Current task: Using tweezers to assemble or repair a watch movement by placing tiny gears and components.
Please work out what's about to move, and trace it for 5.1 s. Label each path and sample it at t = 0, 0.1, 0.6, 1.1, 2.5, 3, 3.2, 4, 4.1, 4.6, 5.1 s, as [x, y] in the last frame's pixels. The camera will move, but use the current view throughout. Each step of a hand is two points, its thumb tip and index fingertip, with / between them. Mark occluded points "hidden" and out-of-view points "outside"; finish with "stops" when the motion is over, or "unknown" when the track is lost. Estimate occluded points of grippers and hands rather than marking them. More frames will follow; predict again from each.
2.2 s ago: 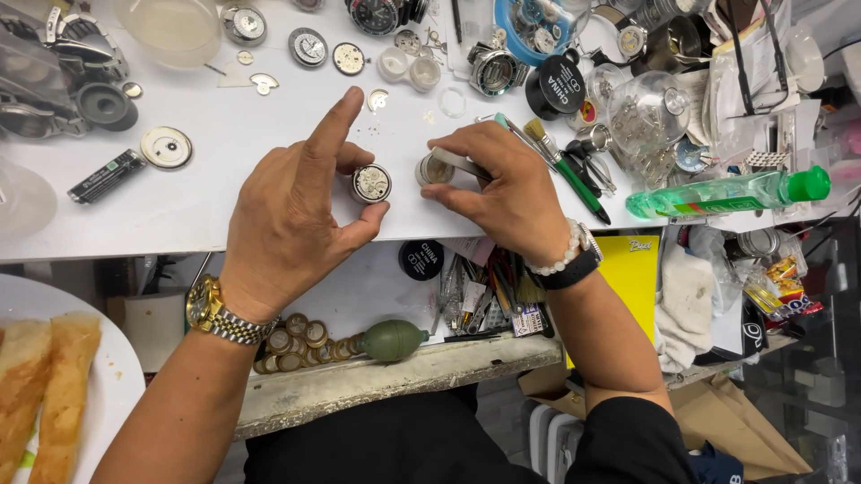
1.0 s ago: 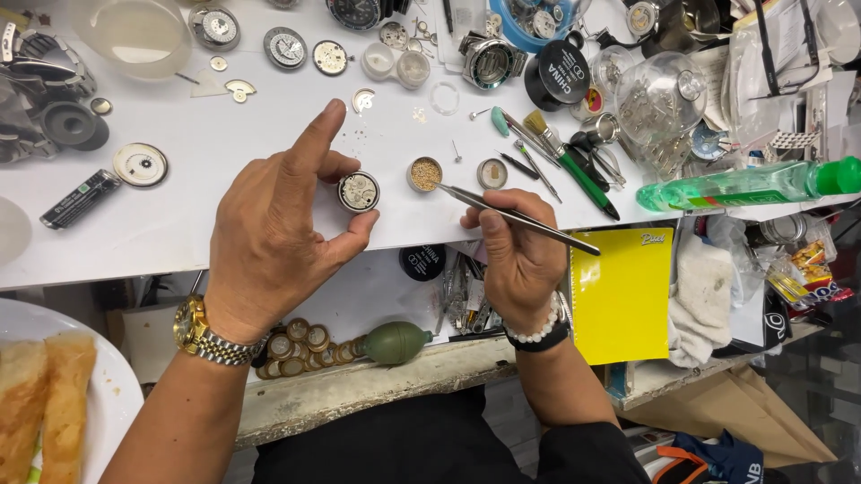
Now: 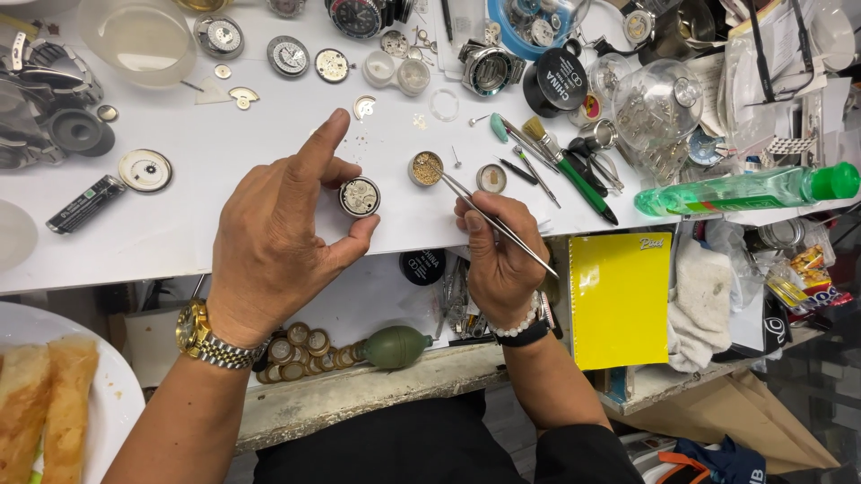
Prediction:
right hand: [475, 217]/[483, 196] [479, 217]/[486, 196] [476, 214]/[485, 192] [481, 217]/[493, 194] [486, 216]/[495, 196] [475, 222]/[481, 205] [469, 221]/[476, 207] [476, 235]/[483, 221] [486, 231]/[492, 215] [486, 210]/[493, 192] [491, 217]/[497, 200]

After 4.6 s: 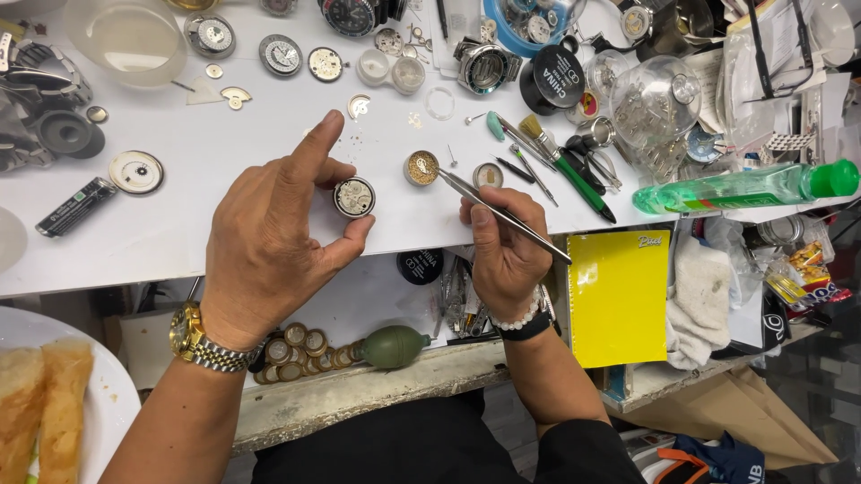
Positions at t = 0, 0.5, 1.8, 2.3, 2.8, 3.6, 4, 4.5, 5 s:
metal tweezers: [503, 215] [505, 221] [491, 227] [503, 230] [510, 220] [523, 150] [495, 176] [426, 177] [495, 143]
small round parts container: [421, 168] [421, 168] [421, 168] [421, 168] [421, 168] [421, 168] [421, 168] [417, 169] [464, 136]
small round container lid: [487, 177] [487, 177] [487, 177] [487, 177] [487, 177] [487, 177] [479, 172] [417, 164] [464, 132]
tiny metal watch part: hidden hidden hidden hidden [433, 152] [405, 157] stops
right hand: [483, 210]/[490, 192] [488, 217]/[495, 200] [466, 219]/[473, 205] [484, 225]/[490, 210] [489, 215]/[492, 196] [526, 175]/[531, 159] [473, 183]/[493, 170] [415, 185]/[416, 163] [454, 144]/[467, 126]

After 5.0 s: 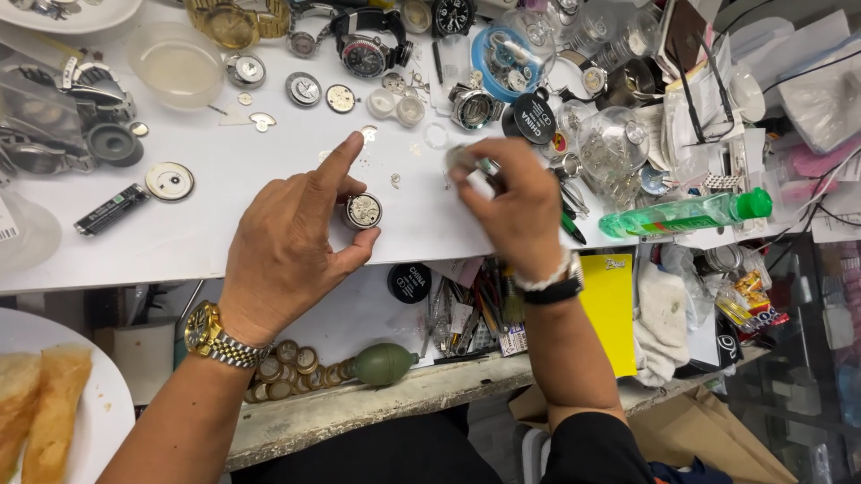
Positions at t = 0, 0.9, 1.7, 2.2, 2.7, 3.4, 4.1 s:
metal tweezers: [487, 168] [528, 233] [477, 218] [511, 296] [366, 333] [362, 290] [410, 276]
small round parts container: [459, 163] [498, 143] stops
small round container lid: [460, 159] [499, 139] stops
watch movement in round holder: [363, 211] [359, 199] [358, 200] [360, 197] stops
left hand: [364, 219]/[351, 141] [361, 210]/[337, 131] [358, 210]/[338, 133] [413, 245]/[399, 189] [411, 291]/[420, 276] [388, 258]/[390, 256] [414, 243]/[427, 239]
right hand: [452, 169]/[464, 153] [528, 233]/[522, 212] [480, 220]/[479, 207] [510, 300]/[507, 280] [489, 305]/[495, 287] [493, 297]/[505, 309] [349, 383]/[342, 352]

